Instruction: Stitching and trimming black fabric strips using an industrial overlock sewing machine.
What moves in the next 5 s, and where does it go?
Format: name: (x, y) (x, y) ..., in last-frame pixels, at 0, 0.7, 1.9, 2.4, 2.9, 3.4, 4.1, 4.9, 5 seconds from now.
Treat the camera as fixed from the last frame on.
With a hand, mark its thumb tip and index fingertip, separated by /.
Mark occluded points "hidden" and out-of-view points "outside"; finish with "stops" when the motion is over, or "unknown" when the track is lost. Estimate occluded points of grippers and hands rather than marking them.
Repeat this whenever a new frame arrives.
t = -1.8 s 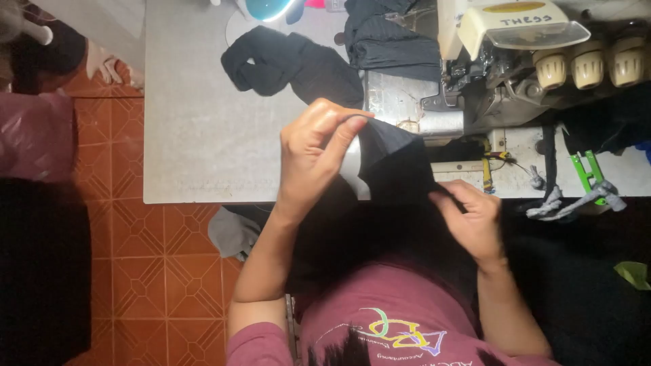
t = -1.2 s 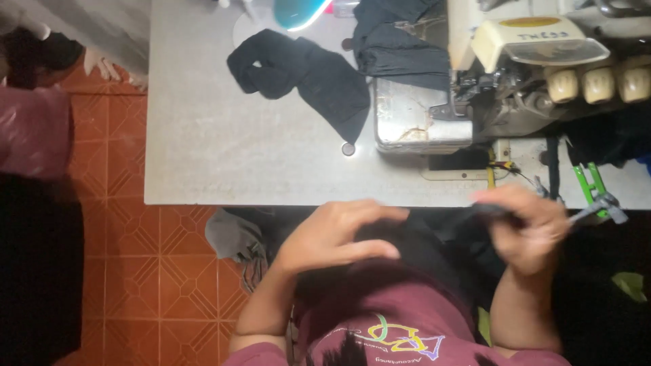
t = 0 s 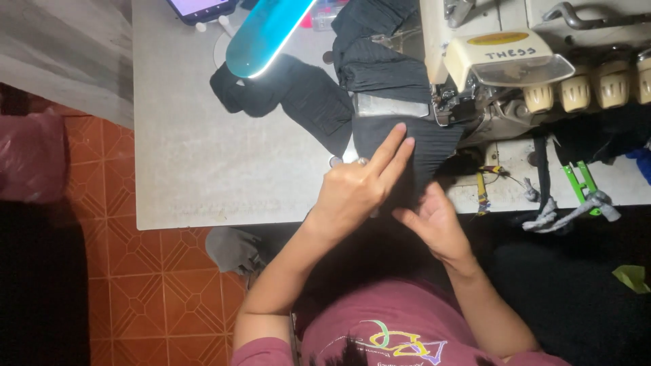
black ribbed fabric strip: (417, 163) (422, 184) (425, 157) (426, 141) (424, 125) (422, 120) (421, 114) (416, 106) (416, 105)
left hand: (372, 156)/(406, 138) (375, 163)/(405, 148) (384, 169)/(410, 150) (403, 167)/(413, 153) (413, 163)/(419, 149) (417, 170)/(421, 151) stops
right hand: (393, 211)/(404, 172) (413, 234)/(413, 249) (418, 229)/(411, 237) (422, 230)/(411, 230) (418, 234)/(410, 229) (421, 231)/(440, 198) (417, 236)/(430, 203) (417, 222)/(434, 188) (417, 216)/(434, 181)

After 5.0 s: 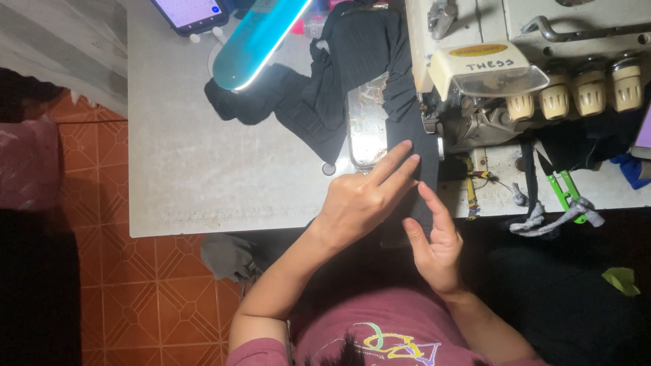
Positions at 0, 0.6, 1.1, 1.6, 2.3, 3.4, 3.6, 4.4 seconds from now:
black ribbed fabric strip: (405, 114) (400, 96) (397, 83) (390, 63) (378, 86) (372, 85) (372, 80) (378, 74)
left hand: (407, 176)/(413, 158) (407, 183)/(412, 149) (404, 170)/(412, 143) (409, 146)/(400, 110) (386, 150)/(355, 164) (396, 167)/(409, 160) (396, 163)/(415, 156) (354, 115)/(342, 85)
right hand: (408, 222)/(424, 188) (411, 198)/(432, 161) (413, 187)/(421, 153) (409, 181)/(417, 139) (411, 241)/(403, 211) (458, 160)/(434, 151) (458, 154)/(437, 146) (426, 201)/(420, 184)

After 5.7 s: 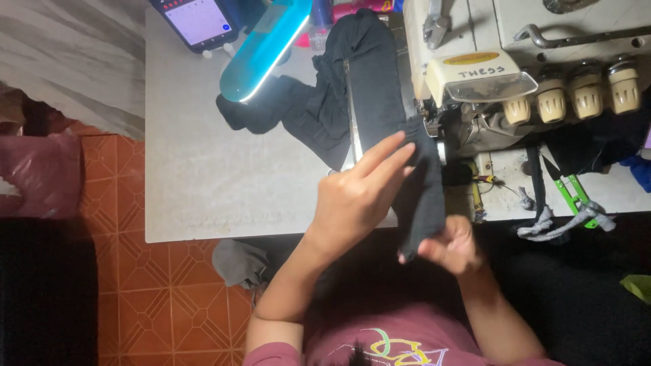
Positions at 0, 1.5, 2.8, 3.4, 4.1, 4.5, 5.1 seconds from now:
black ribbed fabric strip: (412, 158) (412, 174) (412, 153) (410, 153) (411, 144) (411, 138) (406, 126)
left hand: (403, 166)/(409, 150) (393, 169)/(377, 141) (377, 218)/(378, 203) (385, 238)/(385, 232) (403, 200)/(407, 187) (403, 194)/(409, 180) (406, 195)/(411, 175)
right hand: (415, 252)/(409, 242) (399, 266)/(398, 264) (401, 236)/(396, 235) (406, 242)/(403, 238) (414, 241)/(431, 258) (418, 233)/(410, 232) (413, 228)/(413, 206)

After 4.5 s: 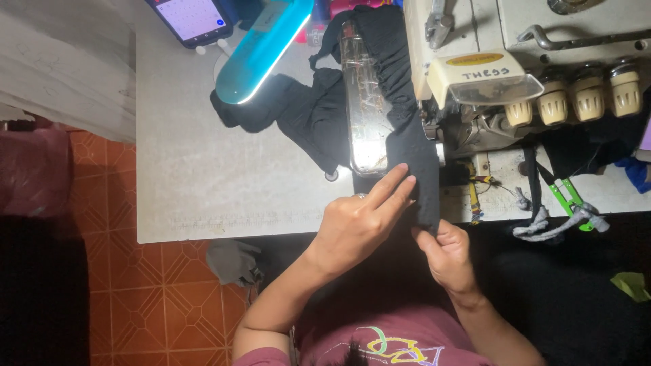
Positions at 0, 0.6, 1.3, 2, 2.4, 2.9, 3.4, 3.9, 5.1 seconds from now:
black ribbed fabric strip: (409, 137) (405, 126) (393, 100) (382, 124) stops
black fabric strip with folded end: (307, 117) (307, 117) (307, 117) (297, 115) (294, 177) (281, 189) (289, 207) (304, 223) (327, 222)
green thread snips: (565, 195) (565, 195) (565, 195) (565, 195) (543, 178) (520, 220) (404, 217) (386, 207) (564, 190)
left hand: (403, 195)/(409, 181) (405, 196)/(410, 176) (403, 159)/(394, 129) (337, 138)/(331, 123) (278, 193)/(277, 193) (284, 224)/(280, 224) (311, 237)/(303, 239) (334, 254)/(332, 256) (308, 204)/(302, 202)
right hand: (415, 233)/(407, 232) (411, 228)/(411, 207) (423, 190)/(420, 164) (432, 193)/(422, 170) (535, 185)/(548, 173) (544, 195)/(547, 188) (393, 219)/(391, 193) (392, 208)/(384, 182) (391, 209)/(421, 205)

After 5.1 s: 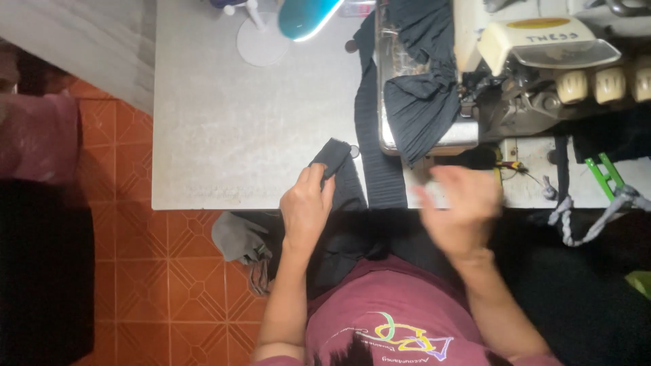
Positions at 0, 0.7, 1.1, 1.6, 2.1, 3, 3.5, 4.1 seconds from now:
black fabric strip with folded end: (351, 193) (394, 237) (414, 238) hidden hidden hidden hidden hidden
black ribbed fabric strip: hidden hidden hidden (360, 259) (441, 223) (431, 194) (422, 201) (444, 165)
left hand: (330, 175)/(324, 172) (364, 226)/(355, 232) (329, 221)/(322, 236) (354, 247)/(362, 241) (416, 225)/(393, 191) (428, 229)/(426, 173) (442, 239)/(465, 229) (451, 159)/(462, 132)
right hand: (419, 183)/(450, 181) outside (556, 228)/(552, 229) (373, 277)/(363, 239) (470, 218)/(468, 228) (459, 200)/(441, 181) (484, 219)/(423, 185) (417, 240)/(411, 242)

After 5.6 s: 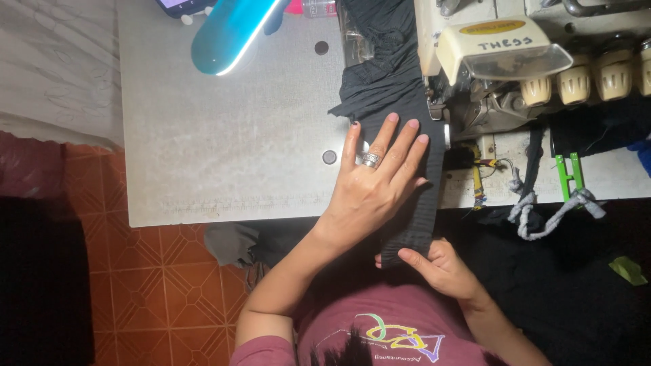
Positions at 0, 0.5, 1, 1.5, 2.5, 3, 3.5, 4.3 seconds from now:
black ribbed fabric strip: (419, 173) (418, 172) (422, 172) (422, 166) (414, 124) (412, 115) (410, 99) (403, 66)
left hand: (428, 174)/(428, 138) (408, 149)/(419, 112) (407, 155)/(425, 141) (406, 167)/(426, 153) (398, 169)/(423, 155) (403, 170)/(426, 154) (415, 174)/(425, 152) (413, 160)/(411, 78)
right hand: (396, 250)/(389, 266) (403, 253)/(384, 253) (400, 252)/(382, 251) (399, 249)/(382, 253) (402, 253)/(415, 220) (405, 238)/(420, 202) (409, 211)/(428, 172) (412, 183)/(412, 148)

